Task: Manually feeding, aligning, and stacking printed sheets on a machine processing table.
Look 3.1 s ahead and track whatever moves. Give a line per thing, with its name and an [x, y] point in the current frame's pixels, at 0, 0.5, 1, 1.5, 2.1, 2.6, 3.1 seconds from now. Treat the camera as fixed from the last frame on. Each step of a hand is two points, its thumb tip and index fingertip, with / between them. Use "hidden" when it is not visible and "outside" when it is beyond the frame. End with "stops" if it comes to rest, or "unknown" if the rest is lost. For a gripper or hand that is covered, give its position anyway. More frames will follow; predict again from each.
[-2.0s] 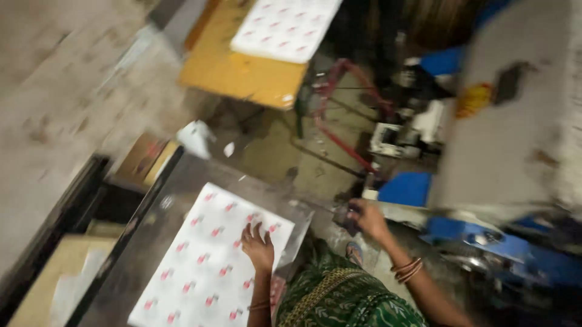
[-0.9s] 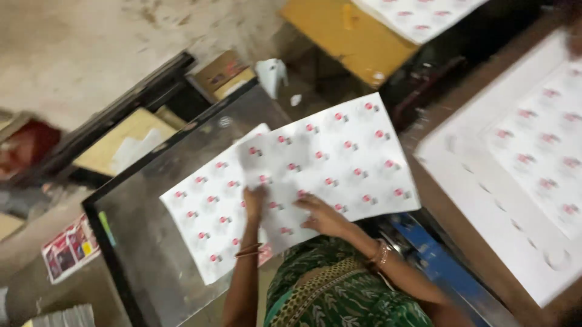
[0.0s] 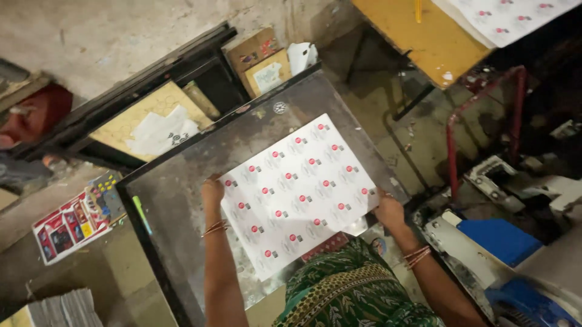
white sheet with red printed logos: hidden hidden outside [452, 199] [296, 193] [301, 193] [327, 177]
left hand: [218, 179]/[220, 172] [354, 193]/[352, 179] [392, 198]/[391, 184] [376, 199]/[368, 195] [217, 194]/[196, 185] [228, 177]/[219, 167] [369, 186]/[368, 173]
right hand: [372, 209]/[379, 186] [463, 236]/[459, 232] outside [384, 225]/[385, 206] [362, 219]/[361, 190] [375, 214]/[385, 203] outside

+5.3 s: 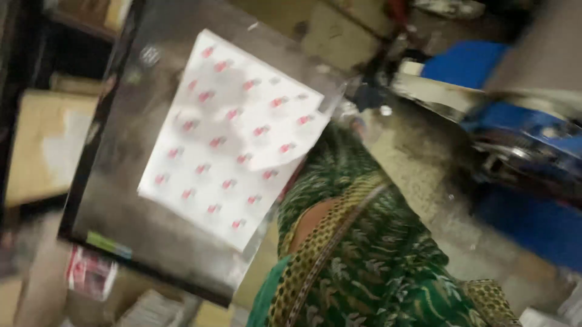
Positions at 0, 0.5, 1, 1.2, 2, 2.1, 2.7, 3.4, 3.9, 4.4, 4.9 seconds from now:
white sheet with red printed logos: outside outside outside [391, 28] [227, 164] [219, 162] [241, 124] [241, 124] [241, 124] hidden hidden
white sheet with red printed logos: hidden hidden outside outside hidden hidden hidden outside [267, 72] [218, 142] [227, 140]

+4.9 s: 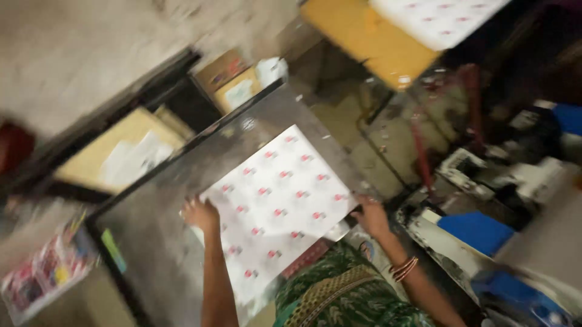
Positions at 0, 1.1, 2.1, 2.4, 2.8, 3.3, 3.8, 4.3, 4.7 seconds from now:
white sheet with red printed logos: [273, 209] [293, 213] hidden hidden hidden hidden hidden hidden hidden
white sheet with red printed logos: hidden [470, 157] [290, 207] [287, 198] [287, 198] [287, 198] [287, 198] hidden hidden
white sheet with red printed logos: [441, 18] [441, 18] hidden hidden hidden outside [364, 185] [290, 213] [292, 211]
left hand: [210, 199]/[201, 192] [380, 196]/[371, 186] [209, 207]/[209, 199] [235, 201]/[222, 193] [344, 193]/[342, 181] [384, 199]/[381, 187] [276, 207]/[265, 207] [210, 216]/[199, 211] [213, 201]/[206, 197]
right hand: [354, 214]/[357, 194] [401, 200]/[402, 191] [364, 212]/[369, 188] [373, 215]/[375, 199] [551, 223]/[538, 224] outside [365, 230]/[358, 210] [369, 218]/[368, 182] [371, 211]/[372, 192]

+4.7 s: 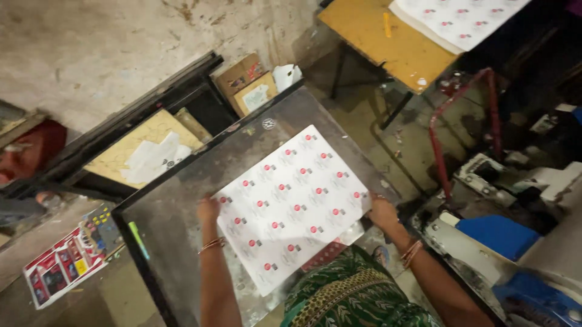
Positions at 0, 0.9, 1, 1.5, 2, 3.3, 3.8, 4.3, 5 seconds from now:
white sheet with red printed logos: [289, 207] [331, 183] [331, 183] [331, 183] hidden hidden hidden hidden hidden
white sheet with red printed logos: hidden outside outside [401, 174] [299, 202] [385, 189] [385, 189] hidden hidden
white sheet with red printed logos: [455, 20] [455, 20] [455, 20] [455, 20] hidden outside [484, 160] [307, 202] [312, 205]
left hand: [216, 197]/[210, 192] [387, 195]/[384, 180] [388, 196]/[383, 183] [305, 196]/[300, 198] [222, 206]/[208, 203] [386, 185]/[385, 174] [376, 196]/[367, 193] [238, 219]/[228, 214] [236, 192]/[228, 189]
right hand: [369, 213]/[371, 195] outside outside [372, 234]/[364, 212] [369, 223]/[368, 187] outside [411, 194]/[409, 188] [362, 228]/[354, 204] [385, 213]/[387, 189]

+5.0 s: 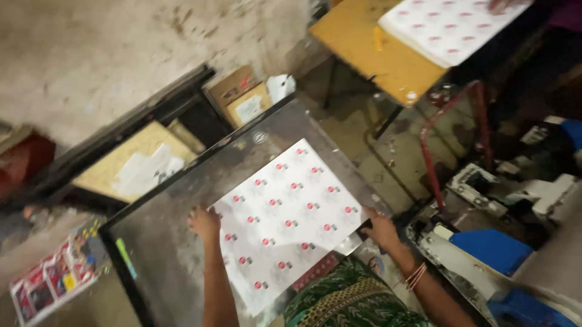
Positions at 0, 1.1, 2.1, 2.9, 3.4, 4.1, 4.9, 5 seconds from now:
white sheet with red printed logos: [286, 223] [327, 212] hidden hidden hidden hidden hidden hidden
white sheet with red printed logos: hidden outside [284, 216] [329, 197] [329, 197] [329, 197] hidden hidden
white sheet with red printed logos: [450, 27] [450, 27] hidden hidden outside [431, 194] [296, 185] [295, 188]
left hand: [214, 206]/[206, 204] [409, 219]/[409, 205] [397, 314]/[410, 317] [415, 297]/[417, 305] [438, 229]/[437, 231] [250, 224]/[254, 214] [235, 213]/[232, 215] [227, 219]/[222, 220]
right hand: [364, 229]/[367, 204] [517, 211]/[523, 207] [346, 236]/[342, 224] [493, 236]/[499, 224] outside [350, 241]/[343, 215] [393, 206]/[393, 194] [402, 206]/[403, 194]

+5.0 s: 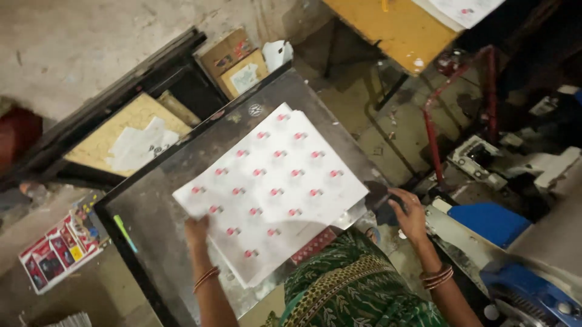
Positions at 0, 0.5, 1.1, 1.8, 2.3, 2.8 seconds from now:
white sheet with red printed logos: [268, 193] [452, 218] [452, 218] hidden hidden hidden
white sheet with red printed logos: hidden hidden [547, 180] [271, 218] [290, 204] [281, 202]
left hand: [208, 214]/[204, 215] [266, 190]/[259, 184] [384, 196]/[378, 180] [205, 236]/[197, 236] [217, 195]/[212, 192] [278, 191]/[271, 183]
right hand: [389, 202]/[390, 190] outside [474, 185]/[480, 183] [356, 233]/[346, 204] [366, 210]/[370, 189] [439, 213]/[440, 202]

